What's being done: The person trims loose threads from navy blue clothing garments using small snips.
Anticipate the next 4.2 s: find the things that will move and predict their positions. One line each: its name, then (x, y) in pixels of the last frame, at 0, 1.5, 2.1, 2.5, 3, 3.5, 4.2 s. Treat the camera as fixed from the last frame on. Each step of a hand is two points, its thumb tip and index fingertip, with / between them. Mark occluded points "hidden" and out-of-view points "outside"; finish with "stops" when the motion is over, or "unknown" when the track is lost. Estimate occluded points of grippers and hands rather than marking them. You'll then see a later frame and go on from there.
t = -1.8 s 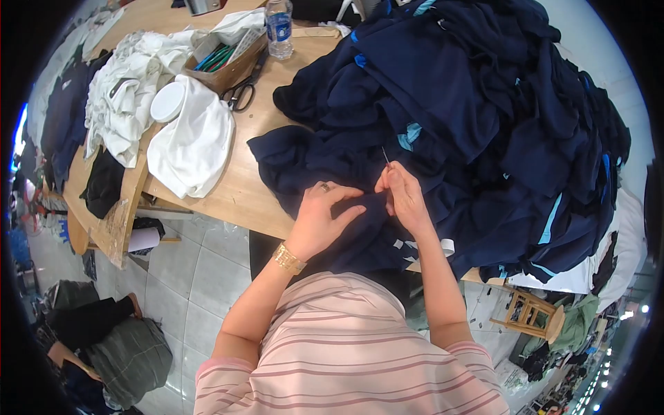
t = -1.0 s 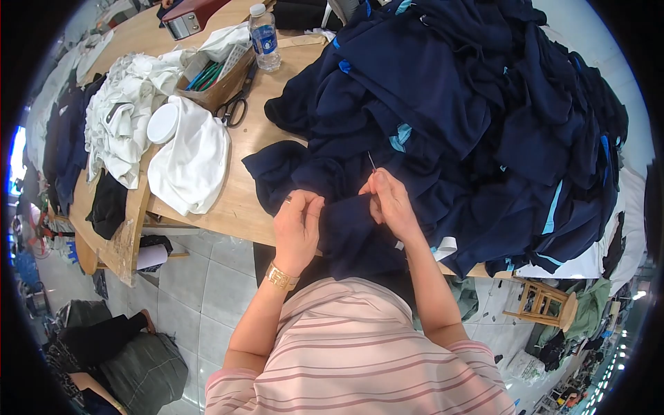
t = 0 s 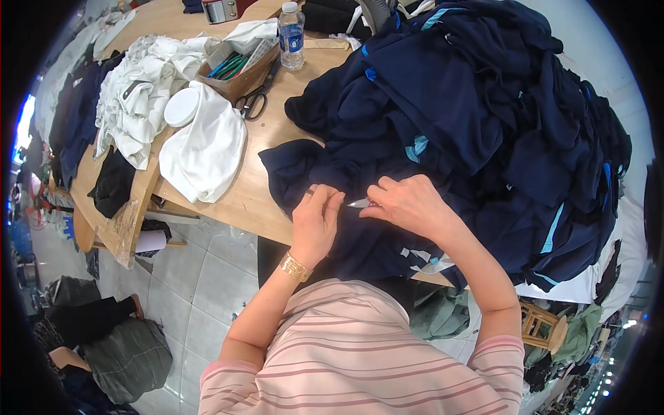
red-handled thread snips: (367, 203) (366, 197) (378, 198) (370, 202) (382, 197) (371, 200) (382, 202)
left hand: (340, 193)/(335, 198) (333, 204)/(333, 206) (347, 212)/(346, 209) (352, 217)/(353, 214) (336, 206)/(336, 207) (348, 214)/(347, 211) (332, 198)/(330, 190)
right hand: (365, 217)/(385, 199) (361, 206)/(363, 199) (366, 210)/(367, 212) (364, 212)/(370, 217) (366, 210)/(366, 213) (361, 211)/(366, 214) (368, 213)/(382, 210)

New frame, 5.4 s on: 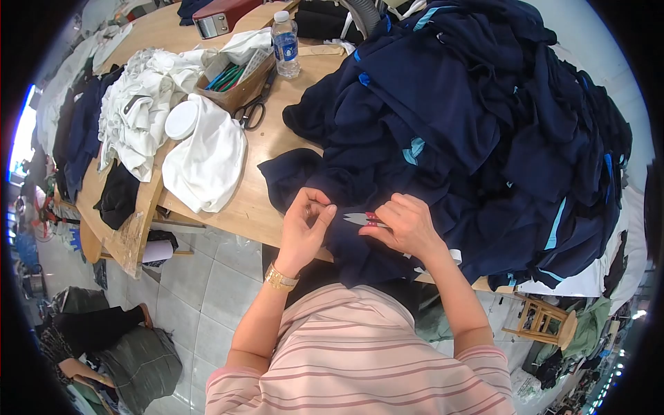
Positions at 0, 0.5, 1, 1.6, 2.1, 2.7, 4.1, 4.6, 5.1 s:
red-handled thread snips: (367, 219) (363, 220) (356, 190) (356, 232) (372, 184) (325, 216) (322, 203) (321, 203) (330, 204)
navy blue garment: (345, 213) (345, 212) (341, 212) (327, 212) (323, 182) (318, 184) stops
left hand: (333, 209)/(326, 203) (333, 209)/(328, 204) (303, 209)/(296, 215) (313, 222)/(327, 279) (258, 162)/(292, 151) (288, 201)/(301, 192) (280, 217)/(276, 208) (289, 220)/(291, 211) (270, 206)/(276, 197)
right hand: (364, 233)/(383, 220) (361, 233)/(384, 221) (348, 204)/(363, 204) (336, 249)/(371, 230) (344, 202)/(373, 185) (331, 207)/(313, 189) (315, 216)/(340, 207) (318, 214)/(343, 206) (325, 215)/(349, 208)

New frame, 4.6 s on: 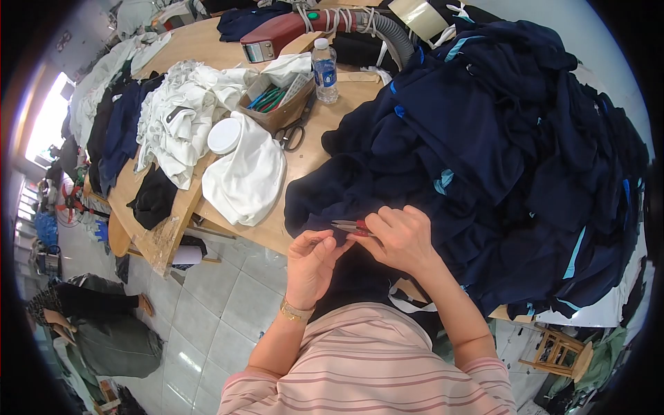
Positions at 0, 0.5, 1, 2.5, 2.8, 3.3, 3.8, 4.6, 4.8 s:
red-handled thread snips: (356, 226) (364, 227) (358, 227) (358, 234) (360, 235) (356, 233) (390, 189) (380, 198) (393, 197)
navy blue garment: (355, 211) (353, 210) (351, 210) (344, 218) (344, 218) (333, 217) (354, 227) (340, 232) (349, 222)
left hand: (326, 240)/(329, 232) (310, 226)/(315, 218) (321, 240)/(321, 231) (333, 256)/(330, 251) (333, 260)/(328, 252) (338, 258)/(336, 251) (324, 239)/(328, 209) (337, 240)/(331, 203) (323, 240)/(333, 248)
right hand: (353, 236)/(376, 231) (359, 238)/(381, 232) (353, 237)/(377, 230) (351, 244)/(374, 236) (355, 247)/(377, 238) (348, 243)/(372, 236) (371, 201)/(381, 196) (358, 218)/(372, 212) (367, 211)/(378, 208)

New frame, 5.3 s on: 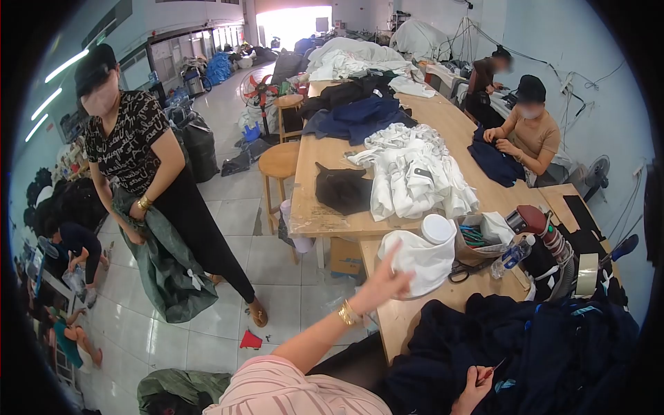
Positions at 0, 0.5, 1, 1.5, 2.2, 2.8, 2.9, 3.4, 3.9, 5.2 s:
red-handled thread snips: (490, 372) (485, 376) (485, 377) (484, 363) (489, 353) (497, 355) (501, 356) (490, 355) (459, 351) outside
navy blue garment: (444, 363) (444, 363) (452, 357) (457, 358) (471, 346) (467, 349) (467, 348) (460, 348) (468, 343) outside
left hand: (412, 274)/(399, 242) (419, 249)/(414, 222) (449, 360)/(435, 380) (460, 338)/(456, 348) (451, 325)/(463, 339) (458, 342)/(460, 343) (458, 344)/(459, 338) (451, 343)/(448, 337) (451, 347)/(454, 343) (475, 409)/(482, 402)
right hand: (472, 366)/(475, 376) (469, 367)/(473, 377) (468, 369)/(473, 380) (473, 354)/(476, 359) (471, 347)/(476, 353) (476, 349)/(482, 360) (478, 350)/(485, 360) (472, 351)/(475, 356) (457, 355)/(463, 351) outside

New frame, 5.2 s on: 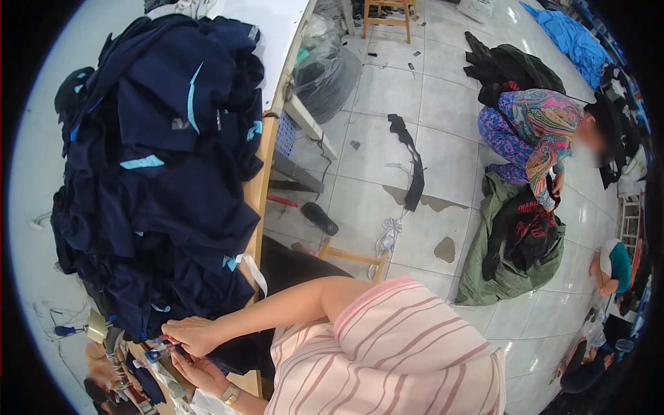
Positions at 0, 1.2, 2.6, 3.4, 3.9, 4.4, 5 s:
red-handled thread snips: (166, 341) (160, 365) (177, 361) (179, 365) (189, 362) (197, 364) (199, 365)
navy blue garment: (202, 316) (204, 370) (193, 374) (191, 373) (190, 378) (186, 375) (184, 373)
left hand: (176, 355)/(172, 348) (185, 374)/(185, 370) (197, 375)/(189, 372) (195, 379)/(192, 378) (194, 386)/(188, 383) stops
right hand: (183, 345)/(173, 336) (167, 369)/(163, 361) (181, 368)/(176, 365) (187, 375)/(184, 368) (193, 367)/(191, 358) (201, 370)/(199, 358) (203, 370)/(200, 359)

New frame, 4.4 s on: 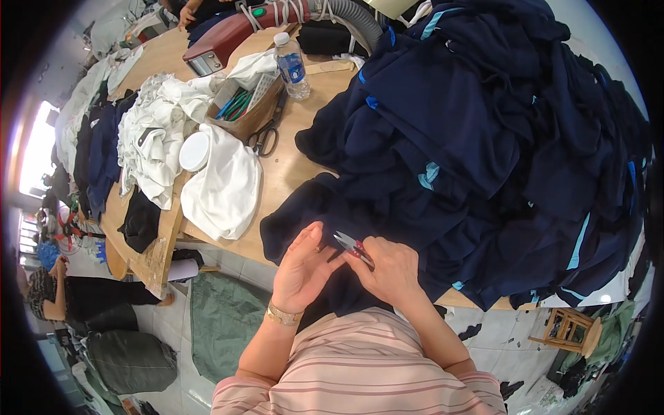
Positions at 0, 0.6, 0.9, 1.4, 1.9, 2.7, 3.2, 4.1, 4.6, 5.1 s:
red-handled thread snips: (356, 248) (355, 253) (354, 252) (351, 248) (351, 248) (358, 239) (345, 248) (368, 234) (366, 236) (350, 242)
left hand: (314, 233)/(320, 222) (315, 231)/(321, 222) (314, 231)/(320, 220) (317, 239)/(324, 230) (317, 241)/(324, 231) (307, 244)/(312, 227) (315, 245)/(323, 205) (344, 241)/(342, 226) (314, 224)/(318, 220) (315, 226)/(323, 223)
right hand: (348, 256)/(370, 257) (348, 260)/(368, 258) (348, 262)/(368, 257) (345, 260)/(365, 254) (347, 258)/(368, 254) (349, 248)/(368, 242) (338, 243)/(335, 230) (350, 237)/(351, 225) (353, 245)/(377, 245) (343, 252)/(367, 250)

